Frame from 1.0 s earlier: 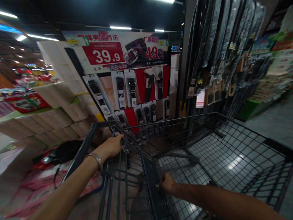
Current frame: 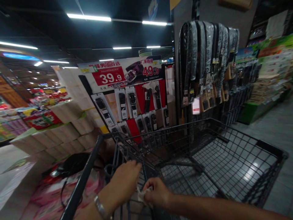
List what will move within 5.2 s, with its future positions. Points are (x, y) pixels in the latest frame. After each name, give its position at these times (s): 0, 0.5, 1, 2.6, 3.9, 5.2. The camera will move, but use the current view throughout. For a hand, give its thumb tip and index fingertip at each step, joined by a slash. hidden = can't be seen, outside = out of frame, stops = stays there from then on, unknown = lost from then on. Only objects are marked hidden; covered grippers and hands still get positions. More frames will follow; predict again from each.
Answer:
crumpled white wipe: (143, 194) (151, 199) (152, 202) hidden outside hidden
right hand: (147, 201)/(144, 191) (157, 205)/(151, 202) (156, 206)/(155, 199) unknown

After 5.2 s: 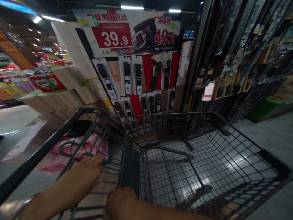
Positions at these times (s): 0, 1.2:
right hand: outside/(113, 219) (150, 169)/(149, 167)

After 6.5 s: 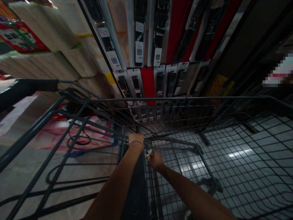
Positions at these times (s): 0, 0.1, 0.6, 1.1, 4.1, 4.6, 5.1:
crumpled white wipe: (149, 153) (149, 155) (147, 161) (147, 162) (148, 153) (151, 164) (154, 177)
right hand: (150, 158)/(148, 160) (151, 161)/(148, 164) (148, 166)/(145, 164) (149, 167)/(147, 162) (150, 156)/(148, 154) (151, 159)/(150, 161) (160, 180)/(156, 181)

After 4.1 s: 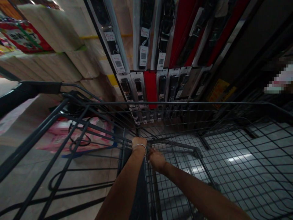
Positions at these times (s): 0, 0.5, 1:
crumpled white wipe: (149, 156) (151, 169) (154, 182)
right hand: (151, 160)/(149, 158) (152, 163)/(150, 165) (160, 186)/(157, 187)

